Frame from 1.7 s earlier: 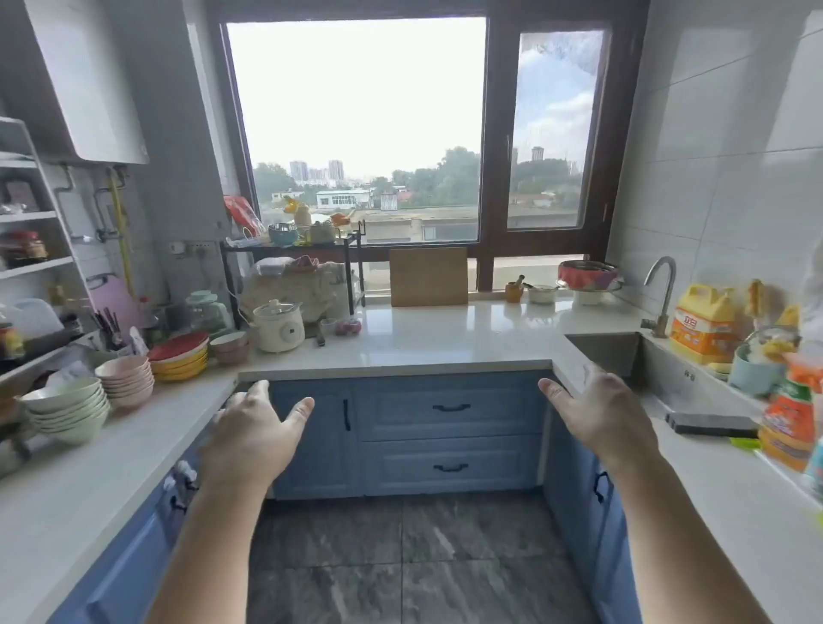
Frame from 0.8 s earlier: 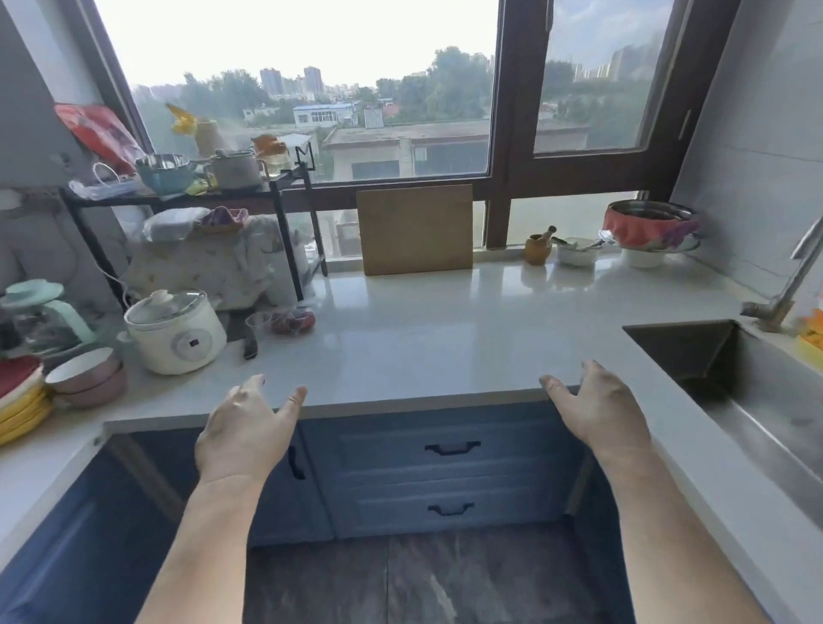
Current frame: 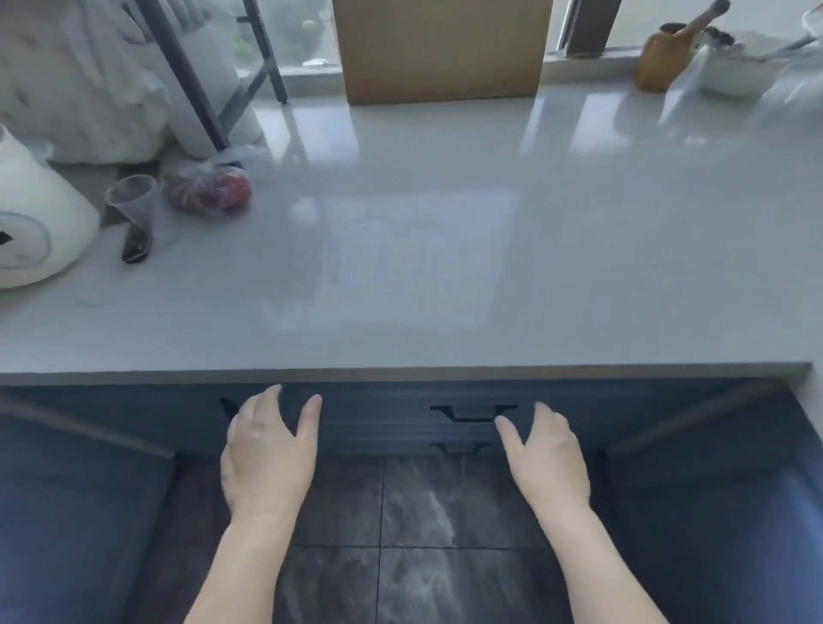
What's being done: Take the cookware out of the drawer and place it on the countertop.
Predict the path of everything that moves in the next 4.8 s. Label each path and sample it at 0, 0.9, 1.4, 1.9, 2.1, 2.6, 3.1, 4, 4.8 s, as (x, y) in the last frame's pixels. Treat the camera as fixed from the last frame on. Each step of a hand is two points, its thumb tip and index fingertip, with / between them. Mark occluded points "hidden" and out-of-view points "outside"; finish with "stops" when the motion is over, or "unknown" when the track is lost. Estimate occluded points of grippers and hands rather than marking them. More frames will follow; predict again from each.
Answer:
blue drawer with wire rack: (471, 407) (478, 423) (483, 501) (489, 575) (491, 611) (538, 623) stops
stainless steel two-handled pot: hidden hidden (562, 439) (562, 439) (562, 439) (562, 439) (562, 439) (558, 481) (573, 506)
left hand: (312, 397)/(273, 386) (330, 425)/(294, 409) (351, 466)/(279, 459) (348, 565)/(264, 550) (345, 614)/(258, 595) (443, 604)/(364, 539) (515, 511)/(470, 435) (517, 526)/(476, 429) (523, 556)/(533, 456)
right hand: (504, 414)/(539, 404) (444, 466)/(465, 476) (569, 452)/(616, 433) (579, 537)/(679, 508) (589, 578)/(693, 550) (624, 596)/(699, 540) (647, 525)/(669, 443) (657, 514)/(629, 411) (814, 600)/(709, 455)

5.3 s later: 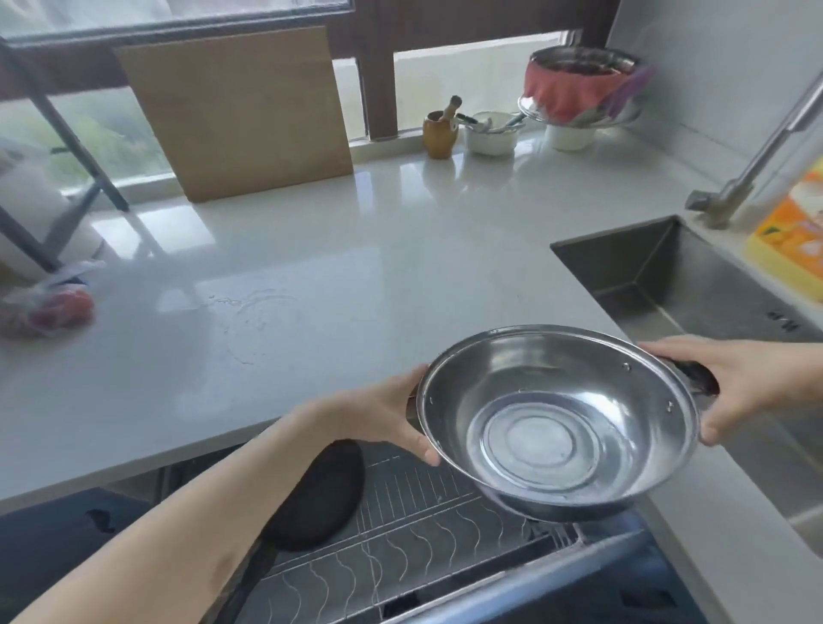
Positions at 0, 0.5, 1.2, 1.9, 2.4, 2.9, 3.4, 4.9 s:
stainless steel two-handled pot: (556, 422) (433, 287) (421, 273) stops
black frying pan: (315, 495) (315, 495) (315, 495) (315, 495) (311, 484) (312, 484) (357, 489) (213, 355)
left hand: (437, 465)/(453, 373) (364, 325)/(369, 265) (341, 304)/(324, 239) (285, 555)/(240, 497) (295, 557)/(260, 501) (295, 552)/(257, 492) (314, 559)/(302, 486) (140, 420)/(143, 332)
right hand: (714, 456)/(624, 348) (509, 314)/(499, 245) (491, 295)/(491, 222) (396, 501)/(386, 432) (364, 496)/(349, 434) (356, 496)/(332, 435) (404, 517)/(382, 450) (242, 397)/(273, 313)

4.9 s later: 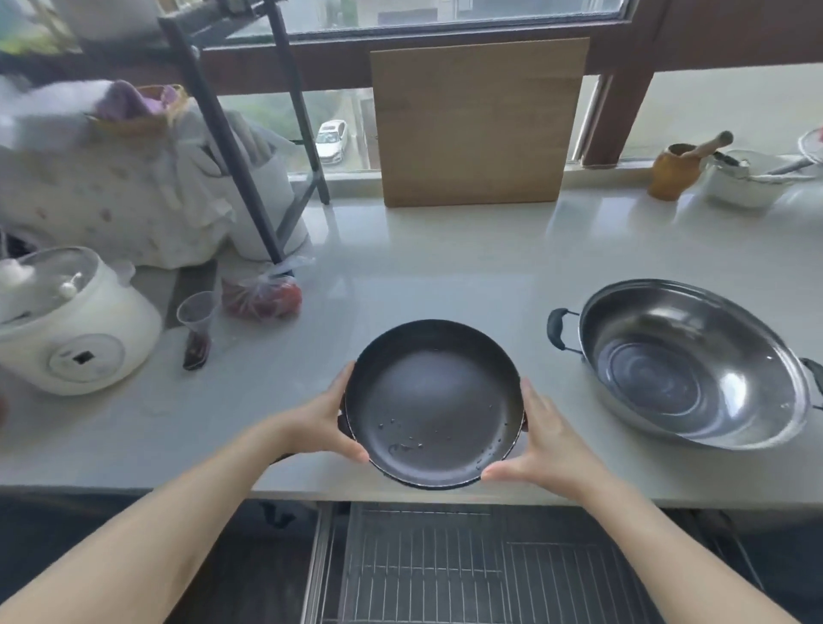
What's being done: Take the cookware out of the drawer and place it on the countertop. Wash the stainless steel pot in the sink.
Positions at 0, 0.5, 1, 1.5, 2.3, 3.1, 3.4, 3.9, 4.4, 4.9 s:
blue drawer with wire rack: (495, 579) (495, 579) (495, 579) (495, 579) outside (524, 537) (514, 518) (520, 522) stops
black frying pan: (433, 404) (437, 378) (430, 364) stops
left hand: (361, 461)/(373, 362) (370, 417)/(381, 336) (448, 566)/(408, 452) outside outside (426, 536)/(341, 527) (416, 510)/(352, 497) (488, 571)/(424, 515) (756, 577)/(639, 463) (611, 360)/(556, 303)
right hand: (479, 478)/(505, 373) (475, 439)/(495, 368) (598, 604)/(652, 496) outside outside (628, 539)/(717, 535) (613, 520)/(688, 504) (683, 588)/(757, 546) outside outside

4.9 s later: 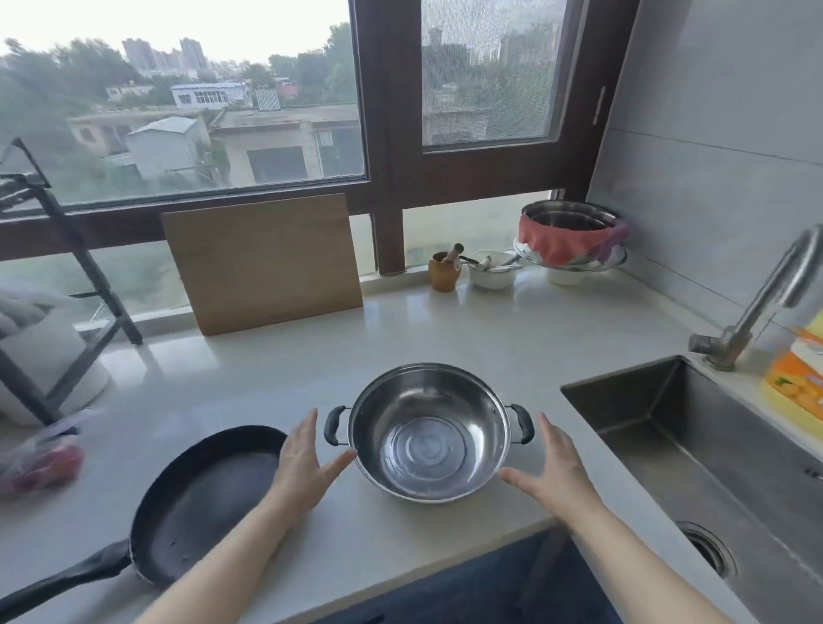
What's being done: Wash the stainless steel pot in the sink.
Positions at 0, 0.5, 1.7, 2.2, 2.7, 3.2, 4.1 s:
stainless steel two-handled pot: (428, 432) (427, 433) (746, 462) (699, 511) (695, 508) stops
left hand: (353, 448)/(312, 407) (353, 469)/(354, 393) (653, 436)/(686, 389) (622, 482)/(653, 429) (673, 401)/(666, 384) (704, 340)/(704, 347) (647, 453)/(646, 413)
right hand: (497, 470)/(541, 412) (495, 473)/(503, 391) outside (743, 572)/(803, 543) (743, 571)/(797, 537) stops

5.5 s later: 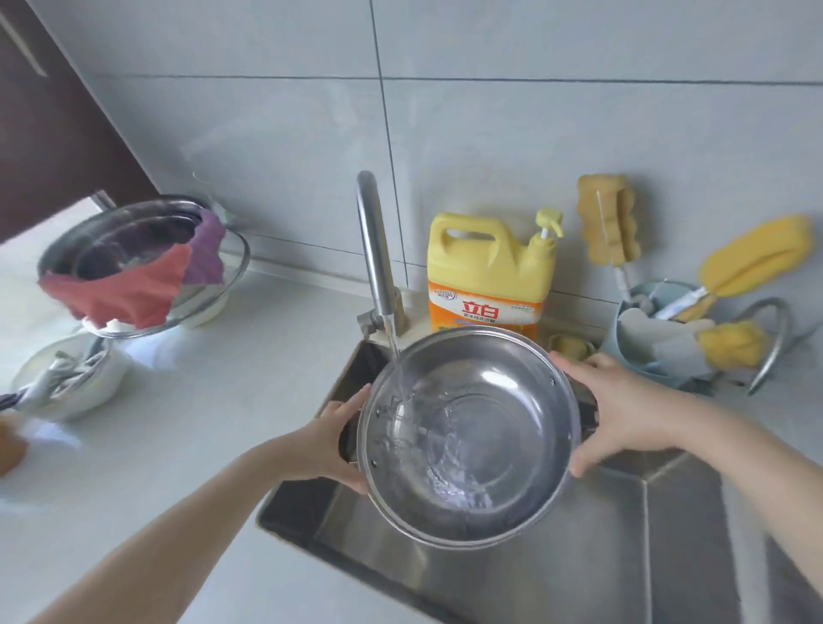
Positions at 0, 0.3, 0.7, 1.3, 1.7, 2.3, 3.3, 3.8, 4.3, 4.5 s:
stainless steel two-handled pot: (468, 436) (435, 448) (468, 415) (525, 391) (487, 446) (391, 431) (412, 439) (504, 396) (539, 381) (515, 444)
left hand: (377, 493)/(375, 382) (333, 474)/(360, 359) (386, 464)/(368, 348) (424, 441)/(387, 349) (379, 476)/(402, 355) (281, 446)/(333, 315) (325, 472)/(334, 345) (402, 426)/(365, 358) (431, 431)/(392, 328) (416, 482)/(415, 352)
right hand: (573, 484)/(542, 341) (532, 524)/(526, 386) (545, 492)/(579, 379) (645, 479)/(671, 373) (588, 511)/(581, 378) (471, 525)/(496, 398) (501, 510)/(517, 391) (623, 487)/(659, 373) (678, 475)/(706, 343) (631, 521)/(631, 371)

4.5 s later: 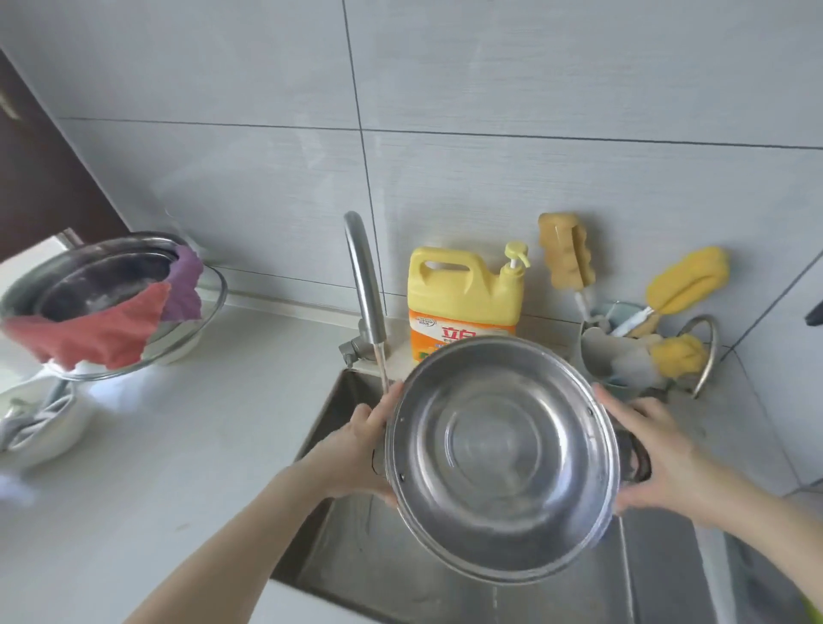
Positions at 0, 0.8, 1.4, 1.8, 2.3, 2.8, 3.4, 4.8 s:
stainless steel two-handled pot: (502, 458) (390, 426) (450, 489) (490, 438) (413, 437) (366, 426) (426, 426) (417, 433)
left hand: (410, 504)/(402, 378) (298, 471)/(295, 345) (344, 511)/(373, 384) (394, 489)/(375, 379) (340, 479)/(301, 420) (299, 489)/(258, 416) (345, 476)/(308, 409) (335, 481)/(302, 419)
right hand: (609, 521)/(597, 384) (476, 497)/(491, 380) (554, 550)/(539, 421) (595, 535)/(599, 408) (518, 506)/(503, 385) (473, 468)/(453, 370) (530, 492)/(511, 375) (522, 505)/(508, 384)

